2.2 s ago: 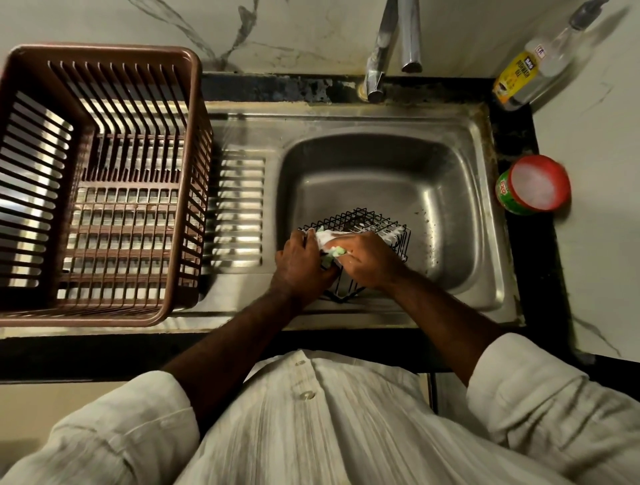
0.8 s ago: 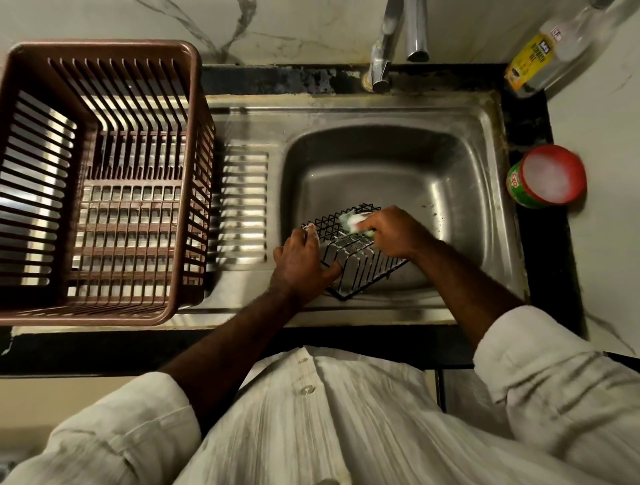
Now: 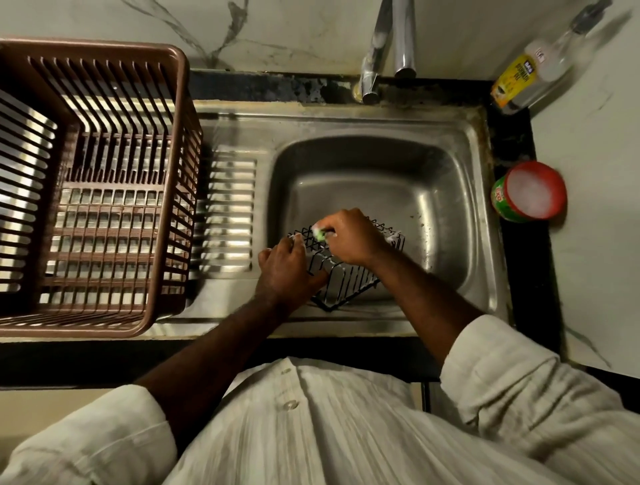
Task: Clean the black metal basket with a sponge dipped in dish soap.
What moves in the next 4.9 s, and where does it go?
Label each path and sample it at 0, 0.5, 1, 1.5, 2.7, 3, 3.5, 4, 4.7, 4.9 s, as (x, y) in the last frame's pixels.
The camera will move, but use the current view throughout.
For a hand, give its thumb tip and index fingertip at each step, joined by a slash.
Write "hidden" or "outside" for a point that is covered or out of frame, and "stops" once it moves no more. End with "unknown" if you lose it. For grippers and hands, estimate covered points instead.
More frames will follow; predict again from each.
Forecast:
green sponge: (321, 234) (354, 211) (322, 228) (321, 239) (313, 238) (353, 221) (311, 233) (350, 218) (339, 212) (329, 218)
left hand: (325, 267)/(296, 231) (329, 271)/(297, 230) (328, 270)/(303, 230) (329, 274)/(312, 236) (329, 277)/(285, 214) (332, 270)/(291, 216) (329, 276)/(291, 216) (330, 274)/(309, 238) stops
right hand: (331, 235)/(315, 231) (366, 223)/(352, 220) (330, 234)/(329, 244) (334, 244)/(328, 247) (330, 252)/(308, 247) (368, 234)/(353, 225) (327, 243)/(310, 248) (356, 227)/(343, 217) (358, 224)/(340, 213) (345, 230)/(332, 229)

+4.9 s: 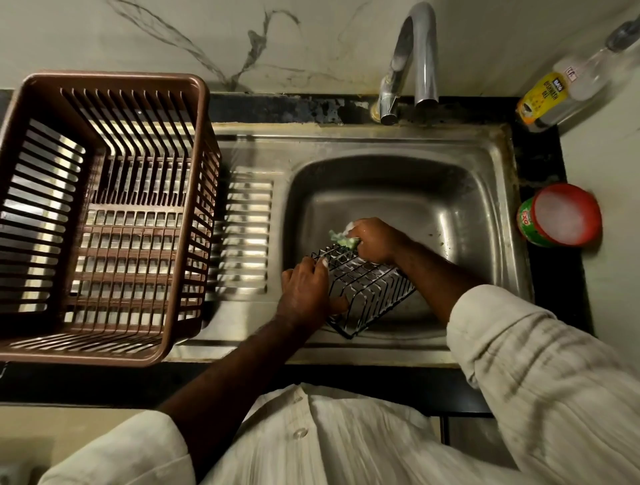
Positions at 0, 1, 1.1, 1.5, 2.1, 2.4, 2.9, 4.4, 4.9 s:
black metal wire basket: (362, 286) (366, 285) (364, 288) (366, 282) (364, 282) (364, 283) (361, 283) (354, 258) (353, 260)
green sponge: (345, 238) (365, 239) (350, 247) (344, 268) (388, 248) (355, 260) (391, 250) (377, 287) (358, 277)
left hand: (345, 301)/(324, 260) (345, 301)/(327, 264) (345, 301)/(326, 264) (344, 302)/(326, 261) (347, 298)/(326, 262) (343, 300)/(326, 264) (347, 298)/(326, 263) (339, 225)/(344, 251) (334, 249)/(342, 280)
right hand: (362, 251)/(348, 249) (380, 245)/(361, 236) (367, 253)/(343, 247) (365, 276)/(339, 266) (395, 260)/(380, 246) (371, 277)/(342, 261) (411, 267)/(385, 248) (390, 289)/(386, 274) (363, 272)/(367, 255)

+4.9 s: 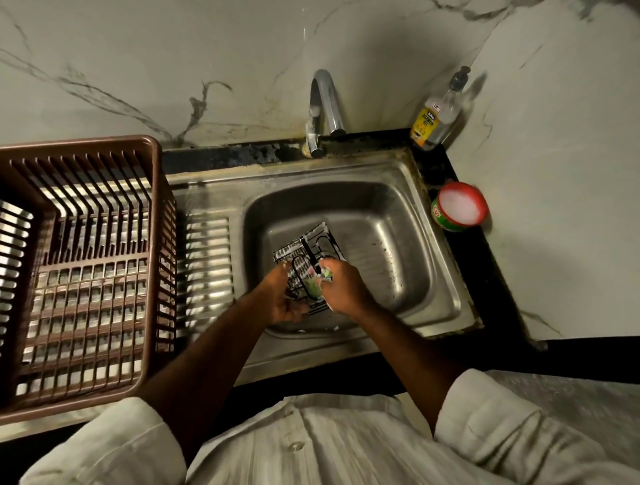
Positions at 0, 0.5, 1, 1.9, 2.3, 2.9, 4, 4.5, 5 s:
black metal wire basket: (310, 268) (312, 267) (311, 272) (308, 272) (313, 270) (311, 275) (327, 277) stops
green sponge: (318, 282) (309, 291) (332, 303) (328, 270) (332, 268) (339, 265) (398, 233) (469, 208) (465, 214)
left hand: (292, 262)/(305, 288) (311, 255)/(261, 263) (306, 258)/(261, 272) (313, 265)/(267, 270) (319, 264)/(266, 265) (314, 265)/(260, 275) (325, 266)/(322, 276) stops
right hand: (320, 276)/(322, 262) (315, 294)/(304, 282) (345, 305)/(330, 304) (337, 270)/(333, 267) (333, 293)/(326, 295) (355, 264)/(342, 257) (414, 251)/(416, 233) (474, 215)/(481, 206) (471, 221)/(485, 225)

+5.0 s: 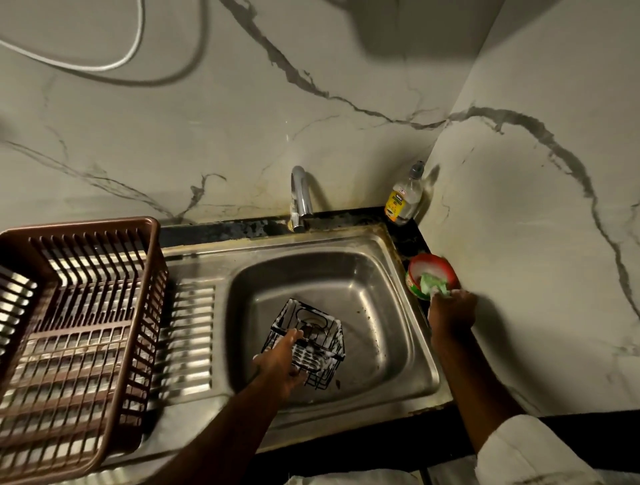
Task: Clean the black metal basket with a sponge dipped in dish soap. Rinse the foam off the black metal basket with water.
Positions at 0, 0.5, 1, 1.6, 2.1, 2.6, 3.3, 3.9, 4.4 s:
black metal wire basket: (305, 343) (308, 341) (314, 336) (317, 343) (317, 337) (316, 317) (320, 323) stops
left hand: (302, 335)/(298, 346) (291, 313)/(274, 333) (280, 308)/(289, 321) (280, 312)/(283, 332) (276, 305)/(282, 328) (279, 278)/(278, 307) (282, 280)/(281, 310) (283, 280)/(278, 308) (283, 279)/(283, 311)
right hand: (437, 292)/(452, 296) (315, 270)/(314, 256) (297, 249)/(298, 237) (298, 263)/(280, 229) (302, 245)/(294, 253) (300, 249)/(297, 245) (294, 242)/(289, 240) (304, 259)/(302, 241) (287, 252)/(287, 250)

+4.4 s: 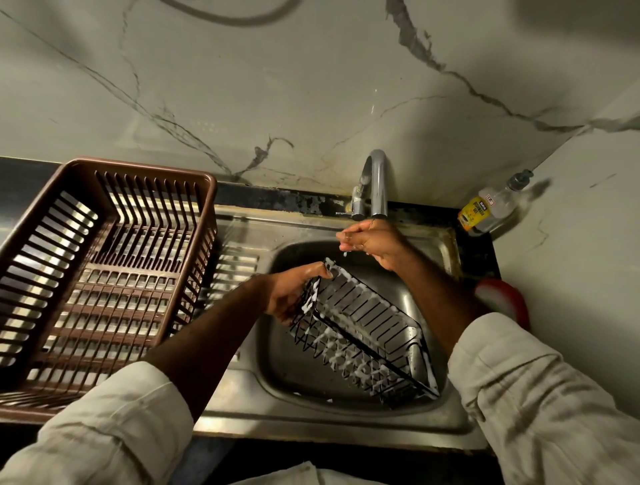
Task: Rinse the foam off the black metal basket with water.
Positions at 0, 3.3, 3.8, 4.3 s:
black metal wire basket: (363, 334) (343, 315) (349, 313) (330, 304)
left hand: (333, 276)/(324, 303) (332, 270)/(330, 279) unknown
right hand: (341, 242)/(341, 239) (346, 258)/(338, 255) (352, 241)/(343, 240) (340, 237)/(336, 250)

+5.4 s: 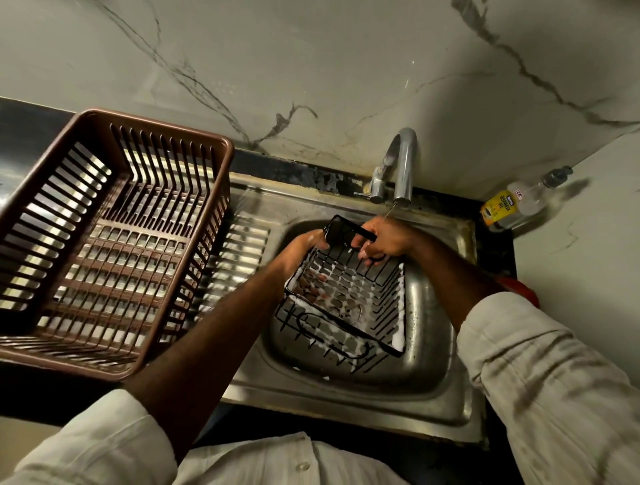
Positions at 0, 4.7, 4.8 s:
black metal wire basket: (343, 297) (357, 276) (358, 275)
left hand: (327, 237)/(328, 249) (337, 228)/(349, 238) (333, 232)/(349, 247)
right hand: (362, 256)/(356, 248) (394, 212)/(368, 231) (393, 213)/(369, 232)

